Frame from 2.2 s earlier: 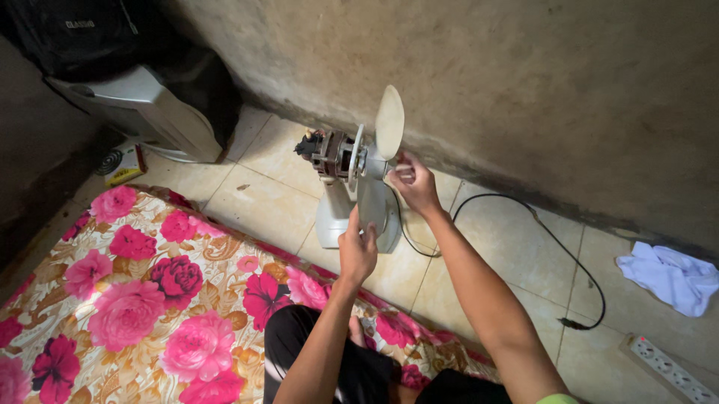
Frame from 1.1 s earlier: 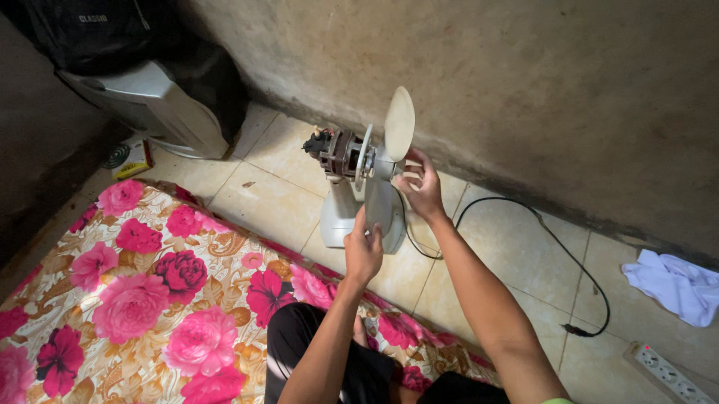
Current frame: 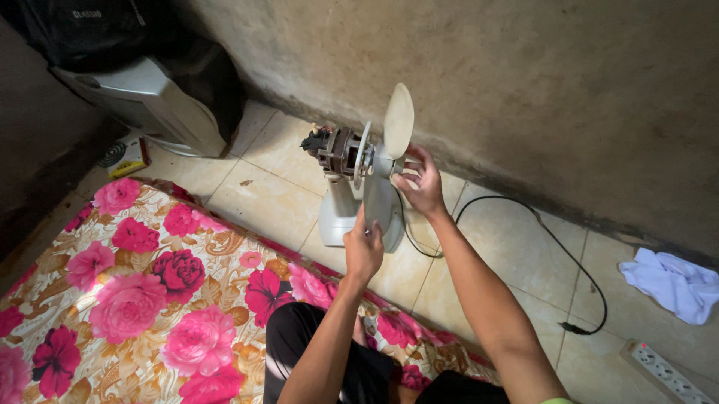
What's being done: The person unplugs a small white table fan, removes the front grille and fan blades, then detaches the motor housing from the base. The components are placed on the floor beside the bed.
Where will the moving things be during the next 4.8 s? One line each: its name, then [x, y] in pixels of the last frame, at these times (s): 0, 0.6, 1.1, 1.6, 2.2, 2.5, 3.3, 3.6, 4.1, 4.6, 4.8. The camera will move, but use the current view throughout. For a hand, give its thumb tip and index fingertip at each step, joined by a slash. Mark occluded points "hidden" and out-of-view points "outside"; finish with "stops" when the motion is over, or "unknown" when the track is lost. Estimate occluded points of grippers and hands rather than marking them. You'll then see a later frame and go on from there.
right hand: [400, 175]/[410, 151] [401, 174]/[408, 156] [400, 174]/[407, 152] [400, 173]/[408, 149] [401, 168]/[403, 150] [401, 173]/[409, 149] [403, 166]/[409, 147] [403, 165]/[406, 150] [404, 165]/[407, 152] stops

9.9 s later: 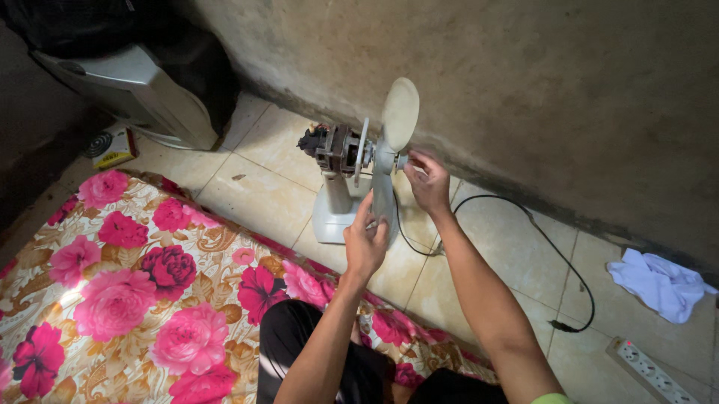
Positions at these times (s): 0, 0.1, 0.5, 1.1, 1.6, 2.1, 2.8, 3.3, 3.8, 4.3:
round white blade cap nut: [401, 160] [402, 160] [402, 162] [408, 163] [443, 164] [432, 187] [437, 244] [465, 282] [487, 280] [480, 271]
left hand: [383, 220]/[371, 189] [383, 219]/[372, 189] [383, 220]/[371, 191] [383, 220]/[372, 190] [390, 218]/[374, 191] [394, 219]/[376, 194] [445, 291]/[419, 245] [478, 312]/[449, 263] [476, 301]/[476, 268] [468, 293]/[457, 253]
right hand: [407, 167]/[411, 152] [407, 167]/[412, 152] [406, 167]/[412, 150] [409, 165]/[410, 154] [456, 166]/[437, 163] [447, 192]/[428, 187] [455, 250]/[432, 242] [479, 289]/[455, 264] [488, 290]/[494, 257] [488, 290]/[508, 262]

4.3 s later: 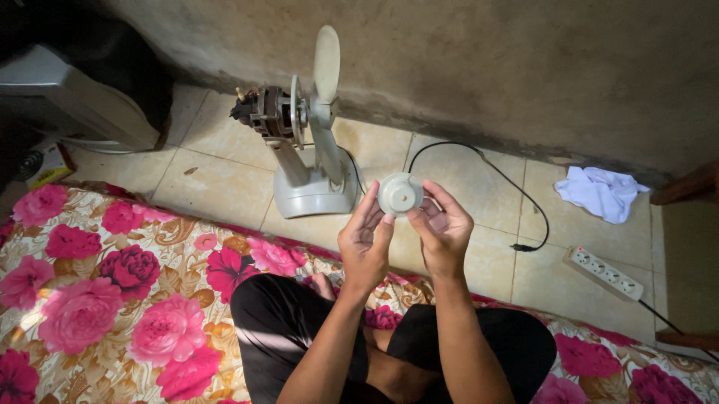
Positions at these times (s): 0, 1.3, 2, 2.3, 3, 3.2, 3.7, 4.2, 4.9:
round white blade cap nut: [400, 195] [434, 198] [429, 203] [431, 207] hidden hidden hidden hidden hidden
white three-blade fan propeller: [321, 113] [321, 113] [321, 113] [321, 113] [321, 113] [321, 113] [306, 118] [303, 119] [317, 121]
left hand: [390, 216]/[376, 183] [409, 202]/[410, 196] [401, 226]/[404, 227] [395, 232]/[398, 233] [376, 225]/[380, 221] [341, 219]/[349, 210] [319, 181]/[288, 161] [319, 178]/[300, 157] [278, 131]/[271, 123]
right hand: [411, 212]/[426, 183] [447, 204]/[447, 197] [436, 207]/[437, 203] [437, 211]/[439, 208] [421, 204]/[427, 197] [397, 182]/[402, 172] [310, 135]/[320, 106] [308, 128]/[314, 105] [318, 127]/[322, 107]

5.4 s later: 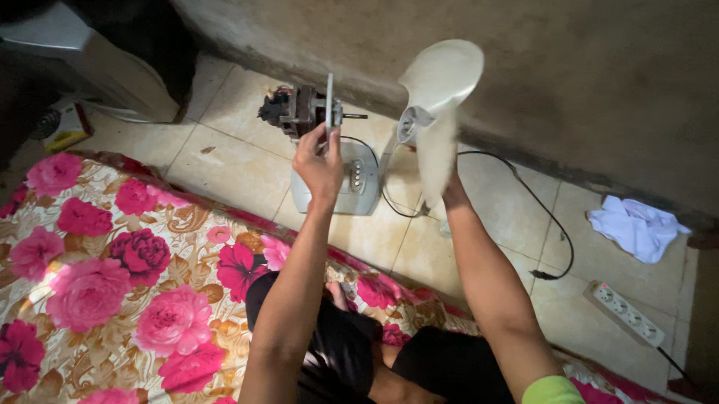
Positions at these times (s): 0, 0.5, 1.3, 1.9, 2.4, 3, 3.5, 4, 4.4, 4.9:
white three-blade fan propeller: [420, 127] [454, 160] [508, 203] [472, 196] [454, 203] [474, 189] [475, 190] [487, 194] [489, 199] [485, 204]
left hand: [335, 129]/[326, 121] [387, 178]/[363, 158] [449, 200]/[465, 176] [434, 228]/[433, 210] [415, 227]/[415, 207] [436, 219]/[420, 193] [441, 209]/[429, 199] [451, 198]/[438, 184] [452, 202]/[448, 188] [449, 198]/[440, 187]
right hand: [415, 139]/[420, 114] [448, 175]/[452, 152] [523, 214]/[541, 181] [553, 208]/[582, 186] [540, 224]/[538, 209] [537, 222]/[543, 206] [523, 223]/[530, 211] [506, 236]/[515, 227] [502, 236]/[513, 230] [532, 235]/[548, 244]

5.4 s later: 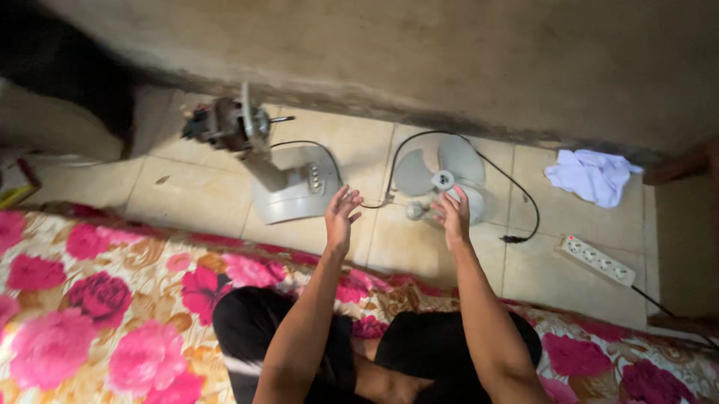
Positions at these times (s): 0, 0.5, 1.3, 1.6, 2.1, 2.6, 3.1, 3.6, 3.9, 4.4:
table fan body with exposed motor: [258, 160] [258, 160] [253, 162] [258, 162] [277, 165] [287, 174] [278, 172] stops
left hand: [353, 201]/[347, 186] [275, 198]/[249, 188] [243, 161]/[224, 159] [243, 162]/[222, 151] [264, 162]/[251, 147] [279, 176]/[262, 158] [266, 178]/[245, 158] [262, 165]/[254, 156] [260, 163]/[251, 156] [243, 156]/[235, 150]
right hand: [445, 198]/[455, 187] [383, 192]/[394, 178] [249, 150]/[248, 114] [250, 154]/[252, 122] [262, 162]/[273, 136] [282, 174]/[294, 149] [279, 177]/[293, 146] [295, 189]/[298, 170] [281, 187]/[279, 175] [278, 191]/[279, 179]

